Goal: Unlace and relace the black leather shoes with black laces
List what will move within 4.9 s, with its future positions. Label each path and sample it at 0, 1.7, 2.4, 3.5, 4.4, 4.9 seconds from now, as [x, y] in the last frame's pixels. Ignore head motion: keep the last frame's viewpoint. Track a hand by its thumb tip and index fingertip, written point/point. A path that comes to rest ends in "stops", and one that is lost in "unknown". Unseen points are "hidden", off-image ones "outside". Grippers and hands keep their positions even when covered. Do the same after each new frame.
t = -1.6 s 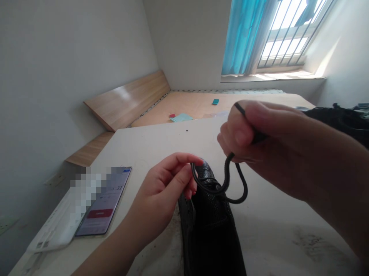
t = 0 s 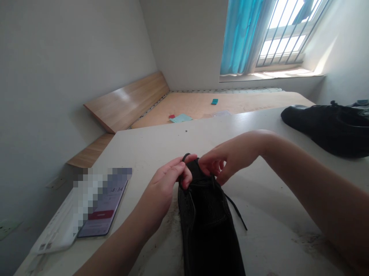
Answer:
black leather shoe: [209, 221] [207, 223] [211, 224] [213, 229] [209, 224] [209, 224]
black shoelace: [211, 182] [203, 186] [220, 186] [213, 190] [188, 182] [200, 185]
left hand: [186, 159]/[193, 181] [132, 147]/[118, 171] [212, 203]/[213, 200] [201, 175]/[197, 190] [166, 151]/[179, 139] [171, 154]/[173, 174]
right hand: [218, 185]/[211, 181] [309, 140]/[301, 147] [238, 205]/[255, 220] [211, 200]/[210, 200] [178, 191]/[177, 195] [194, 138]/[199, 145]

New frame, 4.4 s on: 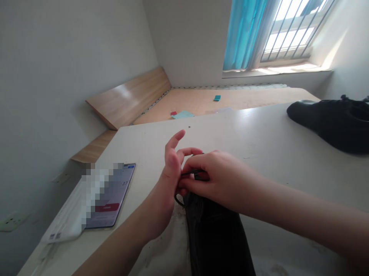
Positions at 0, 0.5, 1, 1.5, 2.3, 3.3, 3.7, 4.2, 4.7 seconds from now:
black leather shoe: [216, 222] [216, 222] [216, 222] [218, 219] [218, 220] [219, 240] [218, 215] stops
black shoelace: [195, 176] [207, 178] [187, 183] [198, 184] [196, 185] [190, 153] [208, 173] stops
left hand: [174, 143]/[184, 133] [177, 147]/[179, 168] [181, 168]/[169, 186] [188, 196]/[185, 213] [191, 200]/[180, 214] [221, 198]/[218, 189] [205, 163]/[217, 171] [218, 183]/[212, 190] [202, 158]/[204, 180]
right hand: [184, 185]/[183, 189] [201, 131]/[207, 137] [194, 176]/[229, 188] [202, 199]/[219, 202] [201, 194]/[212, 200] [172, 143]/[208, 156] [186, 120]/[199, 135] [152, 149]/[146, 159] [204, 165]/[223, 167]

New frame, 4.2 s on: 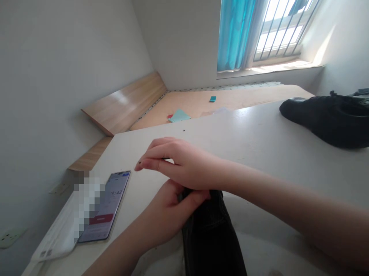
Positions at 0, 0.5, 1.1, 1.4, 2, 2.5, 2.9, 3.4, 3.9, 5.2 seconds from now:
black leather shoe: [211, 221] [210, 222] [213, 225] [220, 226] [213, 202] stops
black shoelace: [200, 179] [201, 180] [188, 178] [183, 175] [201, 177] [206, 171] [208, 170] [209, 170] [213, 167] [214, 163]
left hand: [208, 189]/[203, 196] [192, 163]/[195, 187] [179, 167]/[186, 184] [187, 179]/[197, 192] [171, 156]/[163, 181] [176, 161]/[164, 143] [195, 177]/[195, 191] [195, 169]/[206, 179] [208, 163]/[214, 164] [211, 169]/[213, 164]
right hand: [137, 158]/[134, 169] [193, 172]/[213, 172] [190, 173]/[202, 179] [191, 173]/[201, 176] [221, 142]/[234, 155] [219, 139]/[217, 134] [217, 166]/[232, 175] [222, 167]/[232, 179] [211, 172]/[213, 172] [214, 165]/[224, 172]

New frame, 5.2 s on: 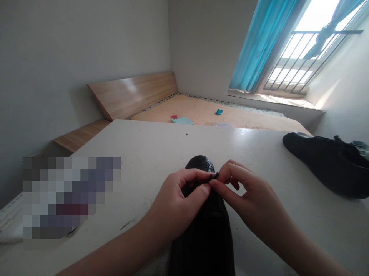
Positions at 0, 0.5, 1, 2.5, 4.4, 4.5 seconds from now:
black leather shoe: [205, 222] [205, 222] [205, 222] [205, 222] [256, 211] [270, 198]
black shoelace: [213, 177] [209, 179] [211, 182] [209, 181] [312, 135] [312, 135]
left hand: [210, 182]/[212, 178] [212, 175]/[214, 183] [205, 183]/[215, 181] [201, 185]/[194, 192] [204, 186]/[201, 191] [206, 188]/[202, 193]
right hand: [213, 179]/[224, 190] [216, 189]/[212, 191] [211, 182]/[210, 189] [217, 172]/[220, 185] [255, 249]/[271, 249] [275, 227]/[291, 223]

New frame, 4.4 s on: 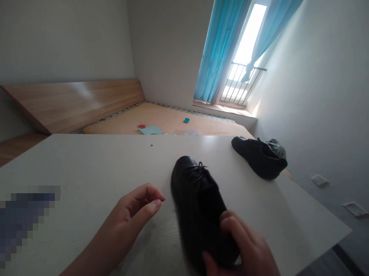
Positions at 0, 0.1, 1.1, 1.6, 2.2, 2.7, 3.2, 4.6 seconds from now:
black leather shoe: [202, 211] [214, 196] [233, 159] stops
black leather shoe: [258, 157] [258, 157] [267, 149] [246, 155] [207, 166] [174, 204] [168, 225] [168, 225]
black shoelace: [259, 143] [259, 143] [259, 143] [259, 143] [259, 143] [259, 143] [259, 143] [179, 188]
right hand: [209, 245]/[220, 240] [224, 218]/[233, 211] [261, 166]/[275, 159] unknown

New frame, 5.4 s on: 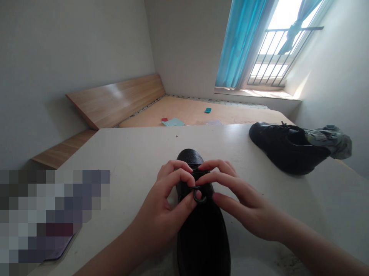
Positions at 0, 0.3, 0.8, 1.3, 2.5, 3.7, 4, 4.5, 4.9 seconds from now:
black leather shoe: [202, 216] [202, 216] [203, 213] [203, 213] [203, 213] [201, 208] [202, 212] [203, 217] [203, 217]
black shoelace: [199, 189] [195, 193] [202, 181] [197, 173] [196, 176] [198, 174] [198, 174] [202, 171] [199, 175]
left hand: [196, 189]/[191, 193] [188, 194]/[171, 209] [142, 237]/[104, 268] [181, 176]/[185, 173] [187, 174]/[192, 182] unknown
right hand: [210, 194]/[196, 189] [204, 198]/[203, 195] [252, 152]/[252, 184] [213, 182]/[214, 186] [207, 178]/[198, 175] [208, 176]/[197, 174] [208, 176]/[210, 182] [210, 165]/[209, 167] [190, 155]/[190, 155]

